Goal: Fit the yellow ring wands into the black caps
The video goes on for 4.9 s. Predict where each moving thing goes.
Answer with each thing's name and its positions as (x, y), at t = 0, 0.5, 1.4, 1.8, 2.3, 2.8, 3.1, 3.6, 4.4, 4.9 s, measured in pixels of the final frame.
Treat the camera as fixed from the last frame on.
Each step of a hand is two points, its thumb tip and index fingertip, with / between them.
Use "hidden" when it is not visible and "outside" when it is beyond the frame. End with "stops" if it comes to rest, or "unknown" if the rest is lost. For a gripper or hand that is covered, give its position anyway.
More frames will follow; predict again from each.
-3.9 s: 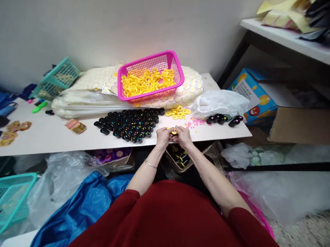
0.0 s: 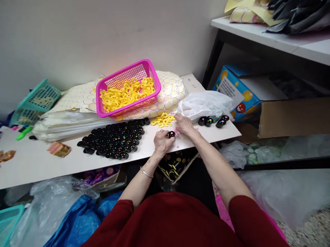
black cap: (171, 134) (187, 142) (184, 136) (186, 137) (188, 137) (188, 139) (185, 136) (195, 157) (194, 168) (186, 167)
yellow ring wand: hidden hidden (185, 134) (190, 133) (189, 134) (188, 135) (190, 135) (201, 158) (199, 170) (191, 168)
left hand: (173, 137)/(171, 136) (189, 145)/(189, 141) (183, 136)/(187, 132) (187, 131)/(189, 133) (189, 129)/(189, 133) (189, 129)/(189, 133) (196, 140)/(190, 133) (204, 169)/(204, 159) (203, 182)/(204, 171) (195, 181)/(195, 170)
right hand: (179, 122)/(173, 120) (176, 119)/(172, 113) (188, 135)/(187, 135) (188, 133)/(186, 131) (191, 128)/(189, 132) (190, 129)/(189, 132) (195, 132)/(193, 133) (202, 143)/(199, 150) (199, 175)/(193, 166) (190, 175)/(187, 169)

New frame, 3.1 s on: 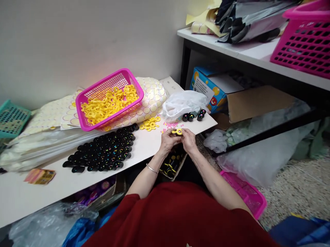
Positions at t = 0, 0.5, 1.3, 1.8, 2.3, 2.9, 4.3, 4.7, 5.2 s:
black cap: (174, 134) (185, 150) (187, 160) (180, 161) (178, 164) (177, 163) hidden hidden hidden
yellow ring wand: (178, 132) (190, 150) (191, 160) (184, 161) (182, 164) (181, 162) hidden hidden hidden
black cap: (201, 117) (201, 117) (201, 117) (201, 117) (201, 117) (201, 117) (189, 126) (159, 140) (161, 140)
left hand: (183, 135)/(178, 131) (194, 158)/(193, 150) (196, 170)/(196, 161) (189, 172)/(188, 162) (186, 175)/(187, 164) (185, 172)/(186, 163) (173, 148)/(172, 142) (164, 144)/(162, 136) (167, 145)/(163, 137)
right hand: (181, 128)/(180, 130) (188, 137)/(188, 144) (191, 165)/(185, 158) (184, 167)/(181, 163) (181, 169)/(177, 162) (178, 167)/(175, 161) (186, 128)/(188, 126) (162, 128)/(161, 128) (159, 120)/(157, 117)

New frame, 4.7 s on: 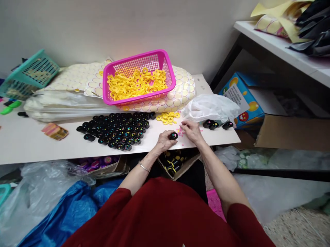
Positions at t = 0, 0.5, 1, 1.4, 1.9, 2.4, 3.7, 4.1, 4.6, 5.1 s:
black cap: (173, 136) (174, 137) (172, 139) (173, 140) hidden hidden (194, 160) (190, 160) (186, 161) hidden
yellow ring wand: hidden (179, 112) (176, 133) (176, 137) (175, 137) (176, 139) (196, 157) (209, 176) (186, 163) hidden
left hand: (176, 141)/(176, 134) (178, 143)/(177, 134) (176, 130)/(173, 130) (177, 133)/(174, 133) (174, 134)/(175, 135) (176, 133)/(175, 136) (197, 159)/(196, 156) (207, 177)/(205, 174) (181, 156)/(189, 155) (179, 139)/(181, 138)
right hand: (180, 125)/(179, 124) (178, 116)/(177, 112) (175, 137)/(177, 128) (173, 138)/(171, 133) (173, 138)/(173, 136) (176, 132)/(175, 135) (199, 162)/(193, 150) (203, 178)/(203, 163) (183, 164)/(180, 155) (199, 142)/(198, 140)

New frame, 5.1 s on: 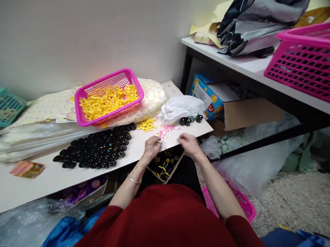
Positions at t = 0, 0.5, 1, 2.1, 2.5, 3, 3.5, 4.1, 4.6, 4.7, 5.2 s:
black cap: (188, 121) (188, 125) (153, 141) (150, 143) (150, 143) (151, 144) (152, 144) (153, 144) (152, 146) (153, 146) (177, 160)
yellow ring wand: hidden hidden (153, 127) (152, 132) (150, 139) (152, 141) (153, 140) (154, 142) (153, 144) (156, 144) (182, 159)
left hand: (160, 143)/(162, 141) (165, 145)/(166, 142) (157, 146)/(154, 140) (140, 127)/(140, 128) (148, 135)/(149, 137) (148, 138)/(150, 140) (151, 138)/(153, 140) (153, 136)/(152, 139) (160, 147)/(157, 141) (162, 147)/(159, 143) (184, 164)/(184, 158)
right hand: (179, 140)/(178, 139) (183, 127)/(184, 125) (155, 129)/(155, 131) (154, 135)/(157, 135) (153, 142)/(157, 142) (150, 144)/(152, 141) (150, 142)/(151, 141) (152, 137)/(153, 139) (152, 138)/(154, 141) (158, 137)/(159, 142) (186, 172)/(177, 153)

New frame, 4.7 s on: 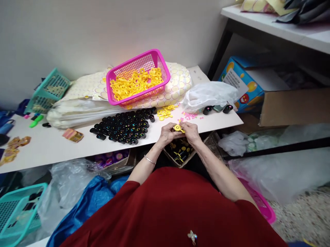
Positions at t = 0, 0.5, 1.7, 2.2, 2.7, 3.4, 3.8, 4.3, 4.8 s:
black cap: (174, 130) (199, 145) hidden (197, 158) (186, 147) hidden hidden hidden hidden
yellow ring wand: (178, 128) (206, 145) (211, 161) (201, 158) (190, 148) hidden hidden hidden hidden
black cap: (207, 110) (207, 110) (207, 110) (207, 110) (207, 110) (207, 110) (208, 109) (179, 127) (175, 128)
left hand: (183, 132)/(180, 128) (208, 149)/(208, 144) (213, 164)/(211, 162) unknown
right hand: (181, 121)/(180, 127) (209, 157)/(200, 139) (209, 164)/(204, 150) (199, 158)/(196, 151) (186, 149)/(184, 145) (205, 113)/(210, 113) (205, 110)/(207, 111) (179, 126)/(179, 127) (169, 113)/(168, 115)

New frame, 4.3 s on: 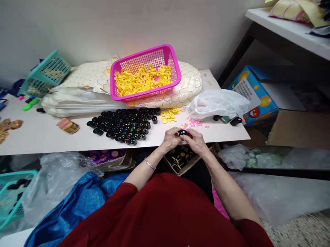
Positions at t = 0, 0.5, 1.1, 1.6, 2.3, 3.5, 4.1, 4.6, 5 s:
yellow ring wand: hidden (171, 118) (177, 132) (180, 132) (181, 133) (180, 132) (181, 133) stops
left hand: (185, 137)/(184, 131) (180, 136)/(179, 131) (179, 126)/(177, 127) (181, 128)/(179, 130) (181, 129)/(181, 131) (179, 131)/(178, 130) (182, 131)/(181, 134) (182, 127)/(180, 133) (181, 128)/(180, 134)
right hand: (182, 133)/(182, 134) (173, 117)/(171, 117) (177, 129)/(178, 126) (178, 135)/(180, 132) (178, 135)/(181, 131) (182, 128)/(183, 133) (185, 129)/(184, 134) (183, 129)/(182, 131) (182, 130)/(183, 132)

